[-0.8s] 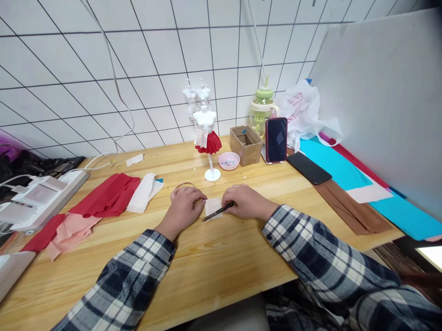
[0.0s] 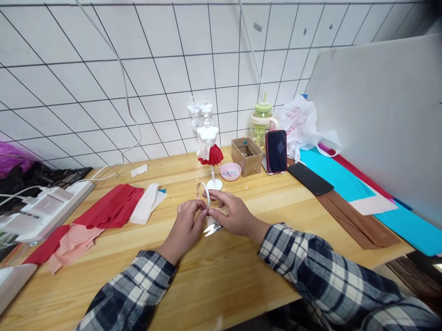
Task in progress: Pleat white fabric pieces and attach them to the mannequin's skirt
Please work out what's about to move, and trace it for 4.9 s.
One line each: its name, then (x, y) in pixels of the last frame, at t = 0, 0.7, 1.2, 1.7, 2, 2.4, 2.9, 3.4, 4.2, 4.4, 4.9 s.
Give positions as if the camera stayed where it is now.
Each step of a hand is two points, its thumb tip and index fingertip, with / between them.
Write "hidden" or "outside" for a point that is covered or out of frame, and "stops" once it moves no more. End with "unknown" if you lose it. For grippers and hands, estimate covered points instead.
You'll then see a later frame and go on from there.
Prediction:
thin tape roll: (203, 196) (202, 207) (203, 206) (208, 214) (185, 196) (187, 203) stops
left hand: (206, 210)/(206, 210) (211, 218)/(214, 223) (210, 218)/(213, 223) (211, 221)/(211, 234) (192, 205)/(192, 207) (206, 210)/(207, 209) (218, 220)/(221, 222) (211, 217)/(219, 209) (215, 219)/(219, 220) (213, 216)/(218, 216) (217, 220)/(220, 223)
right hand: (212, 210)/(206, 191) (214, 214)/(212, 210) (216, 212)/(212, 205) (213, 219)/(211, 223) (220, 206)/(219, 207) (218, 211)/(216, 212) (218, 212)/(218, 211) (218, 212)/(215, 211) (219, 217)/(218, 217) (217, 215)/(214, 214) (218, 218)/(218, 217)

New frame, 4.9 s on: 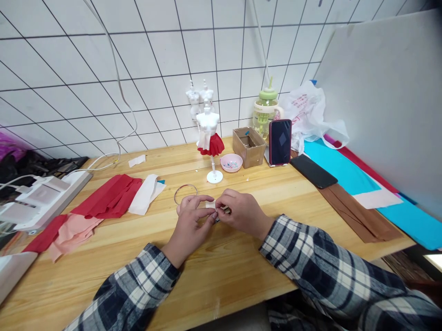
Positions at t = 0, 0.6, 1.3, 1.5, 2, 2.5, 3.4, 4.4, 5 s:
left hand: (216, 212)/(219, 215) (214, 210)/(219, 210) (210, 209)/(211, 213) (209, 209)/(211, 214) (213, 210)/(216, 212) (214, 210)/(219, 212) (205, 205)/(211, 207) (206, 205)/(211, 207) (209, 208)/(215, 210)
right hand: (218, 210)/(217, 209) (218, 207)/(216, 207) (215, 211)/(210, 210) (214, 212)/(209, 211) (215, 210)/(213, 209) (223, 201)/(222, 201) (255, 143)/(254, 144) (259, 165)/(258, 147) (215, 204)/(211, 200)

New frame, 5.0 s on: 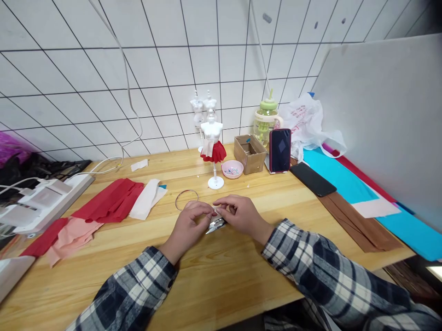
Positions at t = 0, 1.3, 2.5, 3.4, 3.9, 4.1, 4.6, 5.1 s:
black thread snips: (217, 224) (217, 224) (217, 224) (217, 224) (217, 224) (217, 224) (217, 224) (222, 216)
left hand: (211, 214)/(216, 216) (214, 216)/(218, 215) (215, 207)/(217, 205) stops
right hand: (217, 210)/(213, 205) (217, 213)/(216, 210) (223, 207)/(220, 207) (223, 208)/(220, 209) (224, 207)/(221, 209) (225, 207)/(221, 208) (227, 210)/(223, 209) (228, 220)/(224, 205)

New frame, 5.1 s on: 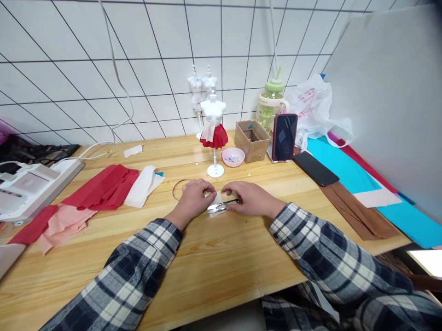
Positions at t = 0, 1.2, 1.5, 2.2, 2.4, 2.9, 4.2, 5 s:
black thread snips: (223, 205) (220, 214) (220, 214) (220, 214) (220, 214) (220, 214) (233, 210) (245, 177)
right hand: (228, 209)/(223, 194) (226, 206)/(224, 197) (225, 198)/(215, 189) (226, 196)/(218, 194) (226, 196)/(219, 194) (226, 196)/(217, 194) (240, 212)/(237, 205) (223, 192)/(222, 191)

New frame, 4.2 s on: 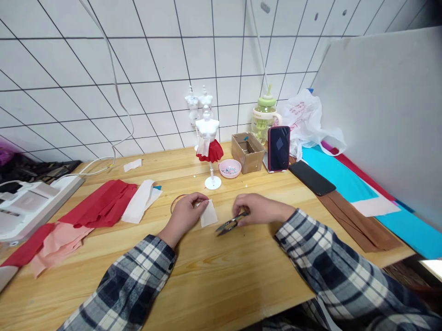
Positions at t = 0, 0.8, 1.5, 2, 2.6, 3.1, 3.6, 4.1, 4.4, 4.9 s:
small white fabric piece: (209, 215) (217, 221) (219, 218) (220, 222) (220, 223) (219, 225) (219, 224) (219, 225) (220, 225) (221, 220)
black thread snips: (231, 223) (245, 189) stops
left hand: (208, 201)/(208, 200) (217, 207)/(216, 208) (213, 207)/(214, 206) (215, 211)/(214, 211) (212, 213)/(213, 214) (210, 215)/(214, 218) (208, 218)/(213, 223) (210, 214)/(215, 209) (208, 209)/(206, 212) (217, 218)/(214, 215)
right hand: (238, 225)/(235, 218) (221, 204)/(220, 203) (225, 206)/(223, 206) (226, 208)/(224, 209) (227, 210)/(223, 212) (233, 207)/(222, 208) (234, 209)/(222, 210) (224, 212)/(224, 213) (223, 212)/(220, 209) (223, 207)/(221, 208)

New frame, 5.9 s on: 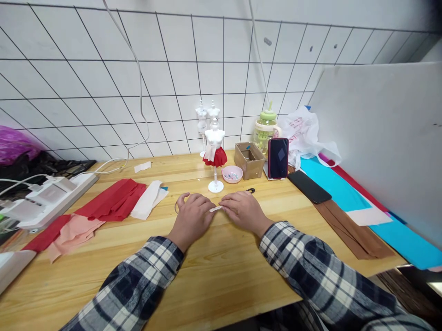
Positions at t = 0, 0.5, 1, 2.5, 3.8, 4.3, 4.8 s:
right hand: (223, 209)/(219, 205) (222, 209)/(221, 208) (222, 209)/(220, 205) (223, 214)/(224, 216) (227, 216)/(227, 218) (226, 215)/(229, 218) (229, 216)/(231, 219)

